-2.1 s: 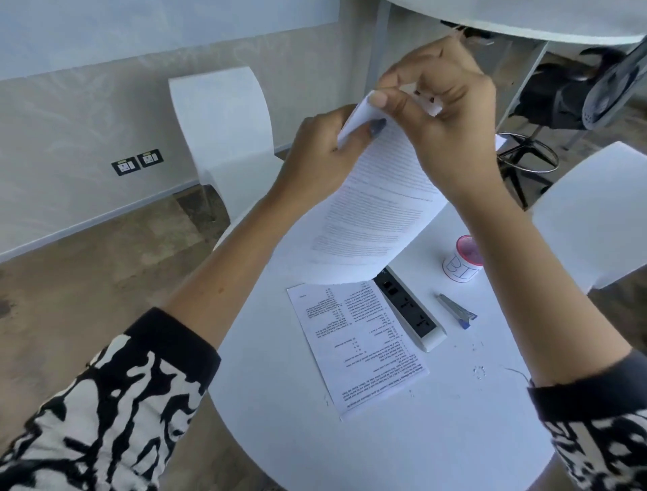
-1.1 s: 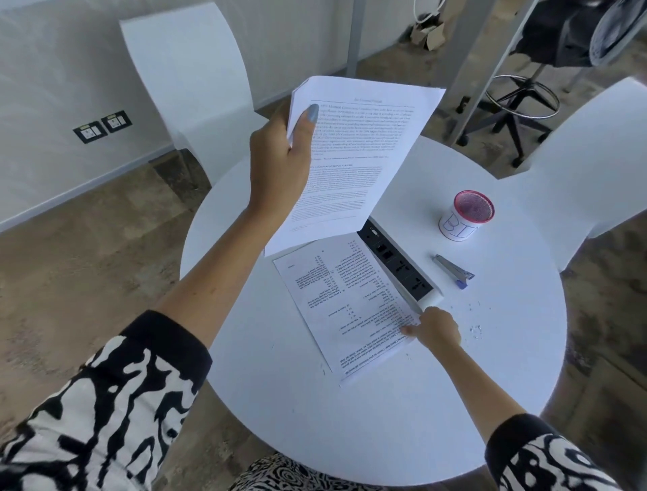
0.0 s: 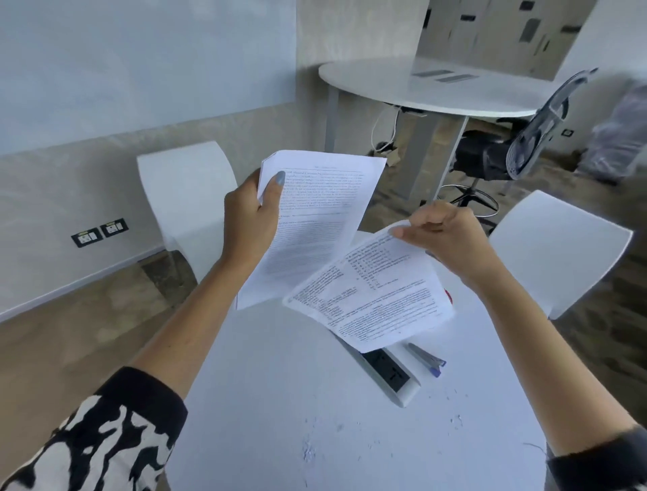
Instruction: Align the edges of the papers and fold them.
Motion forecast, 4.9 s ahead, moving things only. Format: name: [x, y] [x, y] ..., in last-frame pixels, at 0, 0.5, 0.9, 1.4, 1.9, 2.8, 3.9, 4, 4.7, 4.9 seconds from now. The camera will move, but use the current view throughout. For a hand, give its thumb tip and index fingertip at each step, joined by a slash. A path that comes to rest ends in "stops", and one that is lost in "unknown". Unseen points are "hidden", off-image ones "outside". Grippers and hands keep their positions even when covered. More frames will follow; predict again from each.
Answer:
stack of printed papers: [311, 218] [311, 164] [316, 156] [319, 146] [347, 146] [388, 153] [408, 170] [407, 166] [361, 256] [360, 252]
printed question sheet: [372, 292] [359, 260] [366, 266] [369, 249] [382, 266] [397, 280] [366, 261] [355, 262] [370, 248] [371, 247]
left hand: [277, 173]/[282, 186] [276, 154]/[277, 173] [282, 157]/[289, 156] [289, 158]/[302, 162] [316, 161]/[329, 164] [358, 174]/[372, 183] [355, 174]/[369, 178] [353, 170]/[366, 172] [359, 159]/[365, 160] [360, 166]/[371, 153]
right hand: [394, 230]/[404, 232] [412, 183]/[408, 181] [423, 173]/[422, 179] [431, 157]/[436, 171] [438, 172]/[417, 166] [378, 192]/[355, 175] [343, 228]/[343, 204] [348, 222]/[351, 215] [382, 162]/[372, 157] [370, 154]/[371, 155]

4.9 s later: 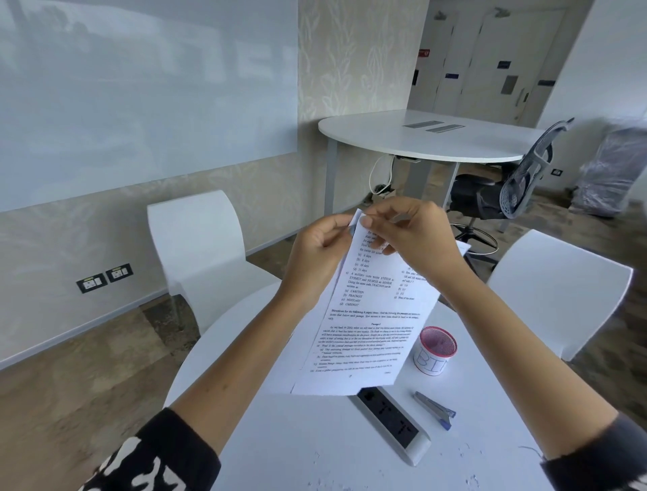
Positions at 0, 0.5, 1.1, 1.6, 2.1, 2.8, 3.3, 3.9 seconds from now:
stack of printed papers: [359, 309] [359, 305] [357, 304] [357, 315] [372, 291] [382, 304] [356, 295] [356, 275]
printed question sheet: [366, 312] [362, 310] [360, 306] [360, 317] [372, 291] [382, 304] [356, 295] [356, 275]
left hand: [356, 228]/[365, 217] [358, 234]/[368, 207] [353, 237]/[365, 206] [354, 236]/[359, 225] [366, 297]/[362, 290] [355, 305]/[353, 297] [324, 289]/[323, 282] [324, 283]/[327, 277]
right hand: [364, 218]/[365, 219] [367, 213]/[371, 216] [366, 212]/[369, 215] [358, 214]/[365, 219] [368, 197]/[373, 203] [370, 198]/[377, 204] [386, 224]/[412, 188] [375, 295]/[372, 283]

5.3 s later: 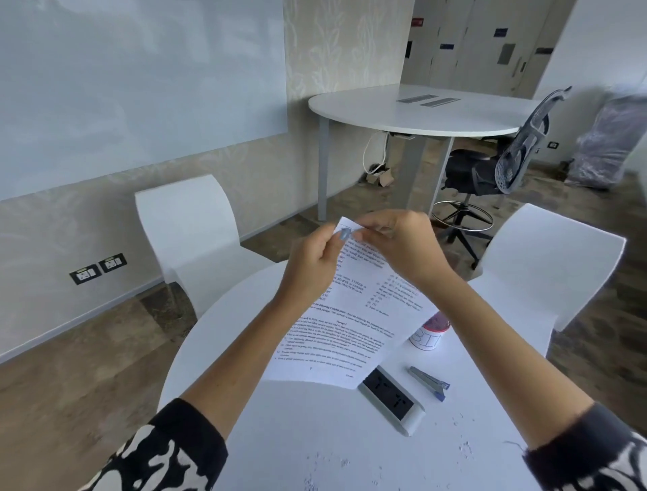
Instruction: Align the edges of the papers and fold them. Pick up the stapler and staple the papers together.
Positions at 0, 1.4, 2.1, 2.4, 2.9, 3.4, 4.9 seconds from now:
stack of printed papers: [349, 314] [353, 301] [337, 307] [335, 310] [337, 301] [326, 275] [343, 277]
printed question sheet: [349, 314] [353, 301] [337, 307] [335, 310] [337, 301] [326, 275] [343, 277]
small silver and blue stapler: [430, 383] [423, 376] [371, 373] [363, 374] [388, 325] [423, 262] [387, 139]
left hand: [346, 231]/[344, 246] [329, 259]/[325, 270] [317, 263]/[311, 274] [314, 267]/[314, 274] [316, 257]/[314, 272] [307, 219]/[302, 236] [343, 190]/[343, 207]
right hand: [356, 233]/[353, 227] [441, 387]/[435, 388] [380, 381]/[381, 367] [370, 377]/[376, 374] [386, 332]/[388, 330] [432, 241]/[422, 256] [383, 136]/[390, 155]

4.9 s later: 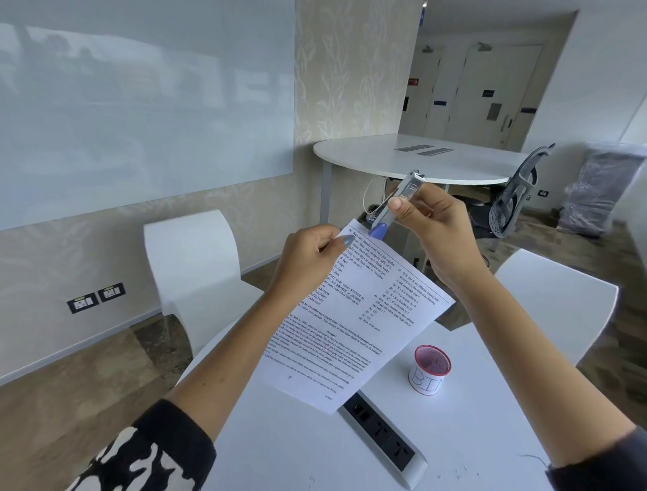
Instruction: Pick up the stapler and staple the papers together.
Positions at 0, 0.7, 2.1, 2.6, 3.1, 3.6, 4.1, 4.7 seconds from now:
stack of printed papers: [349, 316] [357, 328] [364, 325] [371, 345] [360, 348] [345, 315] [379, 236] [317, 291]
printed question sheet: [349, 316] [357, 328] [364, 325] [371, 345] [360, 348] [345, 315] [333, 304] [317, 291]
small silver and blue stapler: [395, 205] [378, 222] [366, 229] [367, 228] [394, 227] [372, 251] [373, 261] [393, 267]
left hand: [351, 236]/[350, 251] [366, 249]/[350, 241] [373, 252]/[361, 268] [370, 260]/[358, 264] [360, 260]/[345, 266] [341, 253]/[335, 270] [338, 240]/[355, 263] [340, 238]/[345, 238]
right hand: [389, 195]/[394, 210] [372, 213]/[371, 220] [357, 222]/[371, 233] [357, 216]/[363, 225] [384, 206]/[387, 219] [357, 269]/[366, 258] [374, 258]/[378, 262] [363, 251]/[374, 264]

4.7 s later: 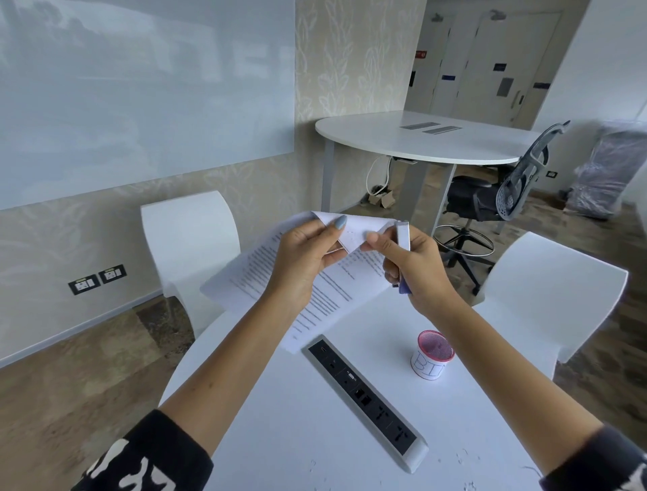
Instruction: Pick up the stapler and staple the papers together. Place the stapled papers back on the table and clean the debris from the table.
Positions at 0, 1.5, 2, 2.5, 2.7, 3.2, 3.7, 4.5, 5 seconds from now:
stack of printed papers: [318, 278] [354, 281] [353, 293] [325, 310] [327, 318] [334, 329] [351, 323] [349, 313] [353, 305]
printed question sheet: [318, 278] [354, 281] [353, 293] [325, 310] [327, 318] [334, 329] [351, 323] [349, 313] [353, 305]
small silver and blue stapler: [403, 255] [419, 246] [410, 268] [425, 378] [430, 394] [421, 387] [431, 404] stops
left hand: [344, 221]/[349, 221] [352, 222]/[332, 231] [331, 281]/[321, 293] [302, 305]/[299, 309] [304, 315]/[302, 318] [313, 326]/[311, 324] [332, 322]/[332, 317] [314, 319]/[315, 327] [331, 310]/[312, 302]
right hand: [369, 235]/[380, 250] [383, 222]/[422, 228] [377, 242]/[403, 242] [419, 374]/[425, 376] [431, 398]/[438, 405] [417, 383]/[416, 390] [393, 325]/[385, 329] [389, 306]/[386, 305] [386, 291]/[382, 291]

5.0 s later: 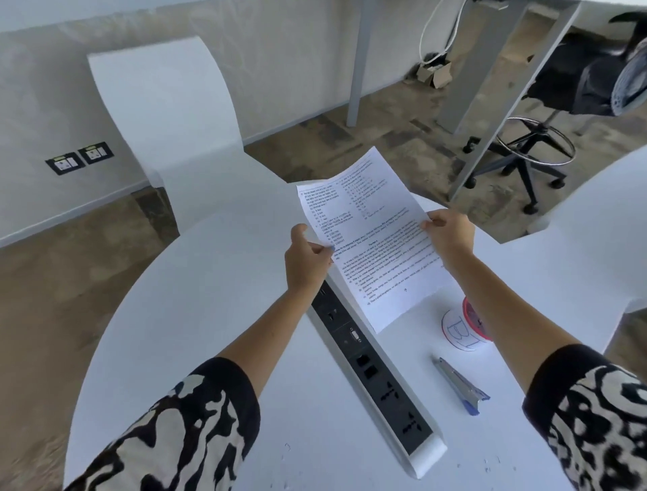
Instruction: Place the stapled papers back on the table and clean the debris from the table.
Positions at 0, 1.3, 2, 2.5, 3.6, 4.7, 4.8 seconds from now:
stack of printed papers: [372, 238] [367, 260] stops
printed question sheet: [372, 238] [367, 260] stops
left hand: [336, 244]/[311, 228] [335, 283]/[333, 265] [307, 390]/[306, 366] [183, 462]/[172, 425] [183, 482]/[180, 438] stops
right hand: [428, 222]/[421, 221] [387, 267]/[395, 255] [420, 413]/[413, 393] [505, 477]/[547, 457] outside/[451, 458] outside outside/[424, 486]

